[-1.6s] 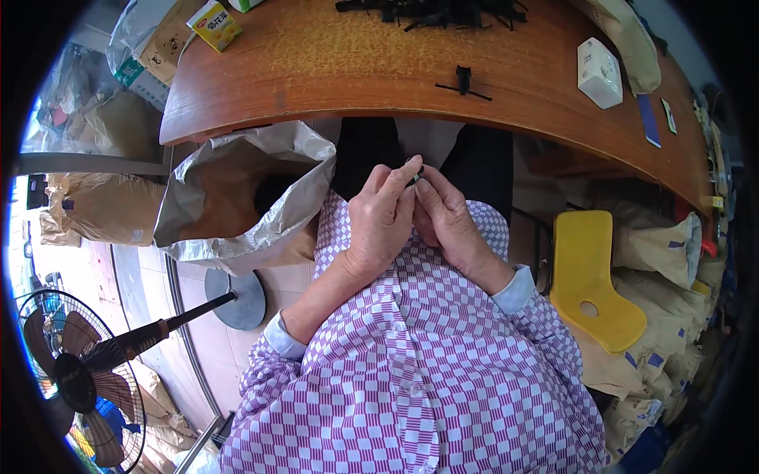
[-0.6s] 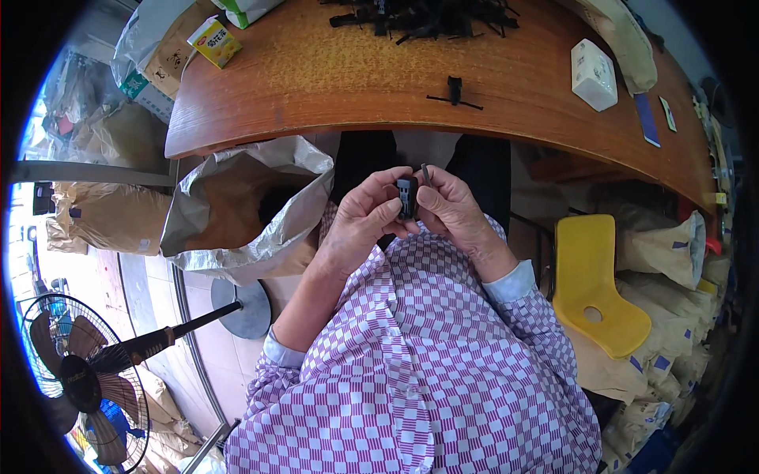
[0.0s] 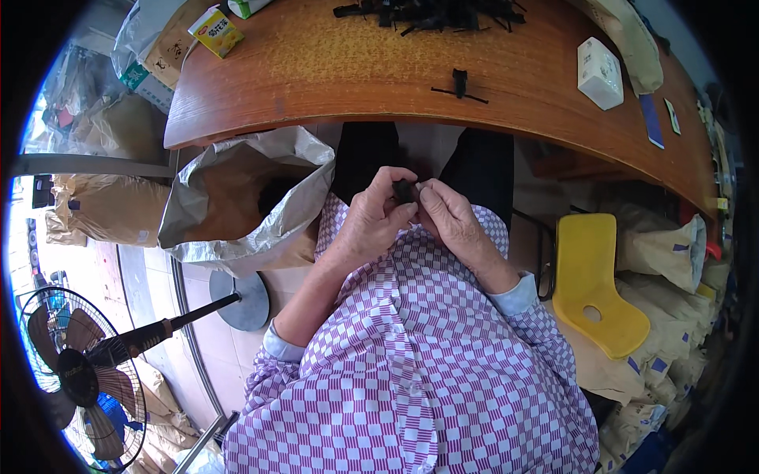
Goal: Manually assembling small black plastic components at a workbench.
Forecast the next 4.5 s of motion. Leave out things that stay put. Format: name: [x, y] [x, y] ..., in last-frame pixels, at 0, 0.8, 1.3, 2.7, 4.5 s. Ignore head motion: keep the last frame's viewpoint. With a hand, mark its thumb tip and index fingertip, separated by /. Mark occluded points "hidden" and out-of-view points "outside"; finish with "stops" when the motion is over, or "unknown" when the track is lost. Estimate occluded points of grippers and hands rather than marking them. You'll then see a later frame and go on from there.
black plastic clip: [403, 191] [401, 190] [353, 182] hidden hidden
black plastic clip: [460, 83] [460, 83] [460, 83] [401, 182] [412, 211]
left hand: [412, 207]/[411, 179] [409, 203]/[407, 182] [355, 186]/[349, 169] [415, 193]/[406, 173] [408, 204]/[424, 186]
right hand: [422, 194]/[411, 200] [416, 196]/[407, 198] [409, 180]/[409, 165] [422, 186]/[413, 186] [424, 194]/[410, 193]

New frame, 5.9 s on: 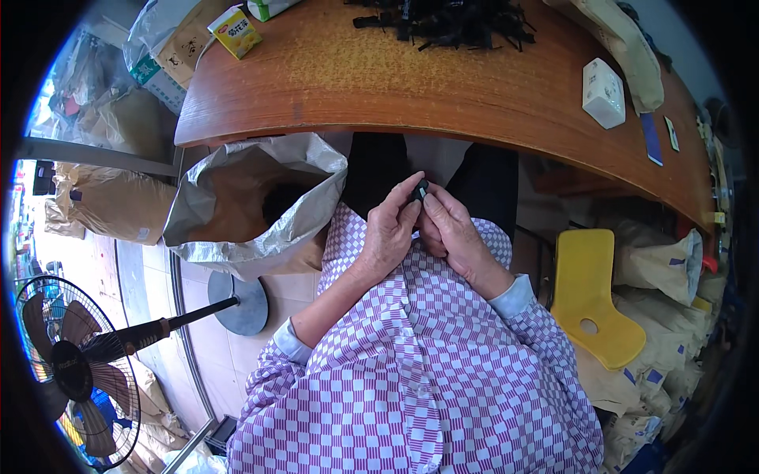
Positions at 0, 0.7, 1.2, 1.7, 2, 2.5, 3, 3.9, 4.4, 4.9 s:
black plastic clip: [419, 191] [313, 176] hidden hidden hidden hidden hidden hidden hidden hidden
black plastic clip: hidden hidden [443, 39] [420, 81] [420, 162] [430, 188] [421, 185] [401, 184] [423, 204] [415, 200]
small metal trimming blade: [423, 193] [444, 88] [452, 35] [452, 75] [451, 107] [446, 179] [424, 190] [441, 185] [441, 183] [429, 199]
left hand: [416, 203]/[422, 174] [319, 185]/[318, 159] [286, 194]/[285, 177] [322, 142]/[337, 135] [382, 144]/[419, 148] [423, 189]/[429, 174] [421, 200]/[422, 172] [398, 186]/[401, 163] [419, 206]/[427, 181] [421, 216]/[423, 186]
right hand: [430, 195]/[413, 191] [409, 143]/[402, 137] [447, 44]/[461, 39] [434, 87]/[433, 74] [436, 163]/[426, 142] [444, 189]/[437, 163] [430, 192]/[418, 176] [432, 194]/[424, 186] [438, 194]/[429, 194] [434, 205]/[424, 212]

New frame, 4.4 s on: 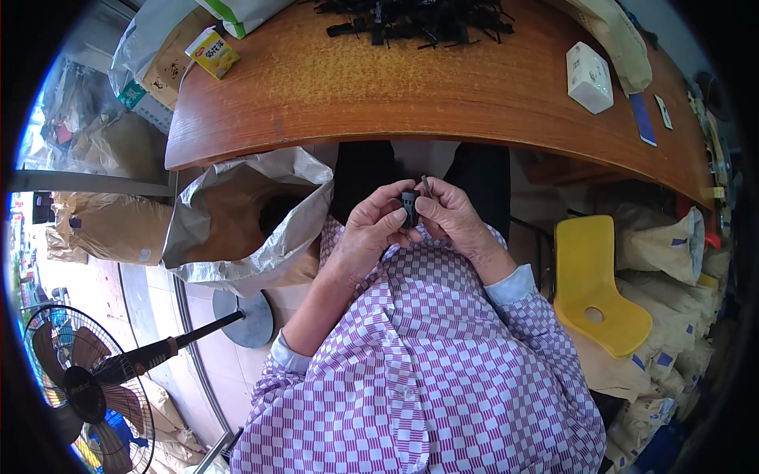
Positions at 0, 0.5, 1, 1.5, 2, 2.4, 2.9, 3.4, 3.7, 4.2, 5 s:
black plastic clip: [409, 209] [401, 204] [389, 203] hidden hidden hidden hidden hidden hidden hidden hidden
black plastic clip: hidden hidden hidden [452, 32] [426, 46] [421, 148] [429, 179] [419, 184] [416, 185] [418, 184] [420, 200]
small metal trimming blade: [426, 186] [416, 203] [398, 201] [424, 114] [448, 33] [450, 142] [449, 166] [425, 185] [420, 188] [424, 188] [438, 181]
left hand: [405, 211]/[412, 185] [408, 220]/[408, 190] [394, 214]/[388, 190] [277, 201]/[270, 184] [345, 160]/[329, 127] [430, 167]/[417, 130] [430, 194]/[431, 162] [415, 197]/[421, 168] [412, 196]/[420, 167] [415, 196]/[417, 166] [421, 211]/[426, 179]
right hand: [422, 197]/[415, 197] [420, 208]/[412, 216] [400, 206]/[393, 205] [413, 69]/[418, 56] [440, 44]/[435, 49] [436, 151]/[429, 154] [434, 179]/[434, 161] [435, 186]/[418, 175] [425, 190]/[414, 177] [431, 189]/[418, 178] [430, 194]/[428, 197]

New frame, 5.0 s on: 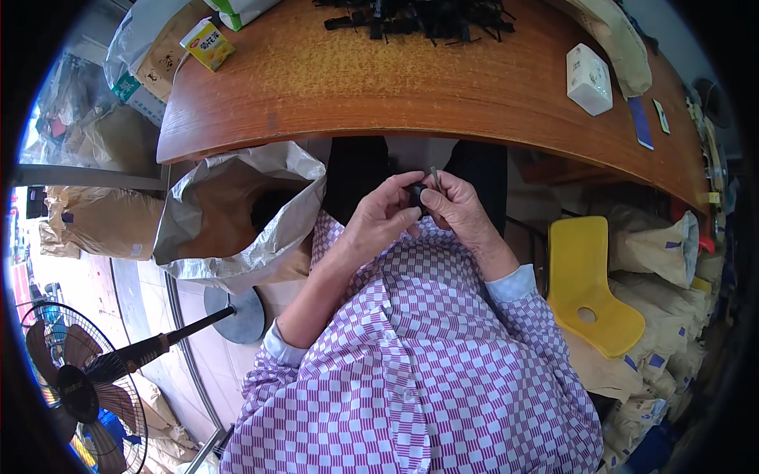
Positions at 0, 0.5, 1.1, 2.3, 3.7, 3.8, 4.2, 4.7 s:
black plastic clip: [416, 197] [404, 196] [365, 181] hidden hidden hidden hidden hidden
black plastic clip: hidden hidden hidden [404, 143] [415, 186] [400, 172] [424, 200] [431, 207]
small metal trimming blade: [435, 178] [415, 198] [376, 176] [441, 155] [425, 186] [430, 182] [453, 178] [449, 184]
left hand: [417, 209]/[422, 176] [411, 209]/[410, 186] [366, 187]/[362, 170] [394, 140]/[407, 121] [418, 192]/[415, 171] [411, 181]/[407, 160] [413, 192]/[428, 172] [422, 198]/[432, 188]
right hand: [426, 191]/[424, 194] [421, 201]/[411, 204] [380, 180]/[371, 181] [433, 165]/[427, 169] [428, 191]/[421, 190] [436, 188]/[426, 187] [445, 187]/[438, 184] [446, 201]/[431, 180]

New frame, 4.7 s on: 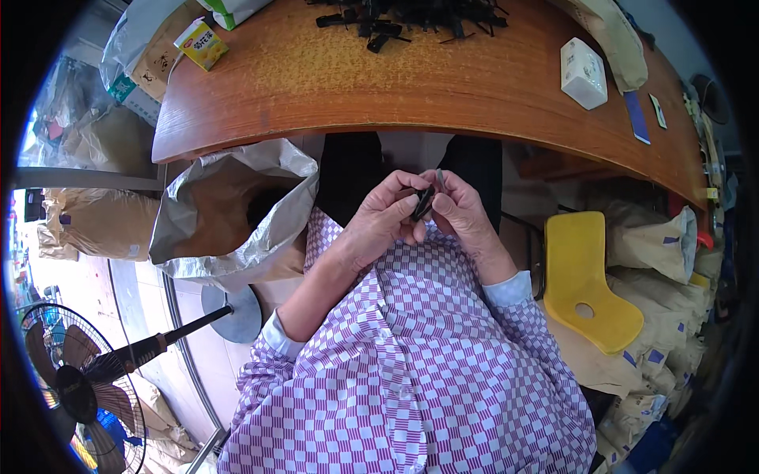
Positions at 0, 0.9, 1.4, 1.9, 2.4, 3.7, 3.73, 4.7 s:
black plastic clip: [422, 203] [410, 183] [398, 178] hidden hidden hidden hidden hidden
black plastic clip: [377, 43] [377, 43] [377, 43] [381, 44] [359, 105] [389, 192] stops
small metal trimming blade: [440, 179] [415, 188] [401, 178] [403, 143] [404, 109] [400, 189] [400, 189] hidden
left hand: [412, 194]/[423, 183] [407, 194]/[414, 165] [392, 188]/[399, 161] [249, 199]/[242, 175] [373, 147]/[344, 88] [397, 203]/[392, 180] [396, 203]/[392, 180] [375, 183]/[376, 167]
right hand: [436, 196]/[422, 175] [424, 189]/[405, 183] [403, 181]/[390, 172] [407, 48]/[417, 40] [398, 117]/[407, 131] [403, 195]/[399, 196] [403, 195]/[399, 196] [406, 183]/[401, 185]

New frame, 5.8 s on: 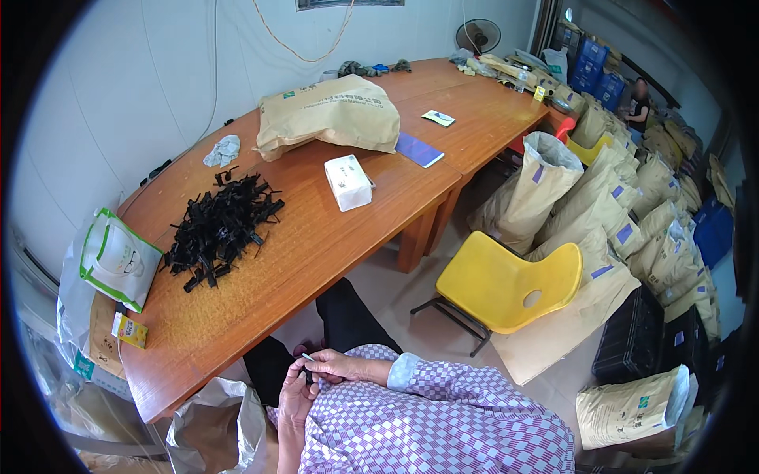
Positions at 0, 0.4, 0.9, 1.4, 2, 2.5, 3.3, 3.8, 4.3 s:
black plastic clip: [307, 374] [309, 360] [311, 366] [296, 362] [294, 364] [223, 402] hidden hidden hidden
black plastic clip: [219, 273] [219, 273] [219, 273] [219, 273] [219, 273] [219, 273] [228, 289] stops
left hand: [303, 372]/[304, 361] [315, 371]/[310, 354] [313, 374]/[306, 357] [302, 371]/[293, 354] [297, 370]/[288, 353] [227, 407]/[218, 394] [314, 387]/[313, 381] [320, 381]/[319, 375] [326, 384]/[325, 377]
right hand: [304, 364]/[307, 371] [309, 357]/[310, 356] [308, 362]/[305, 360] [304, 361]/[296, 361] [300, 362]/[290, 359] [264, 332]/[260, 323] [239, 292]/[239, 283] [236, 290]/[237, 280] [240, 296]/[234, 284]

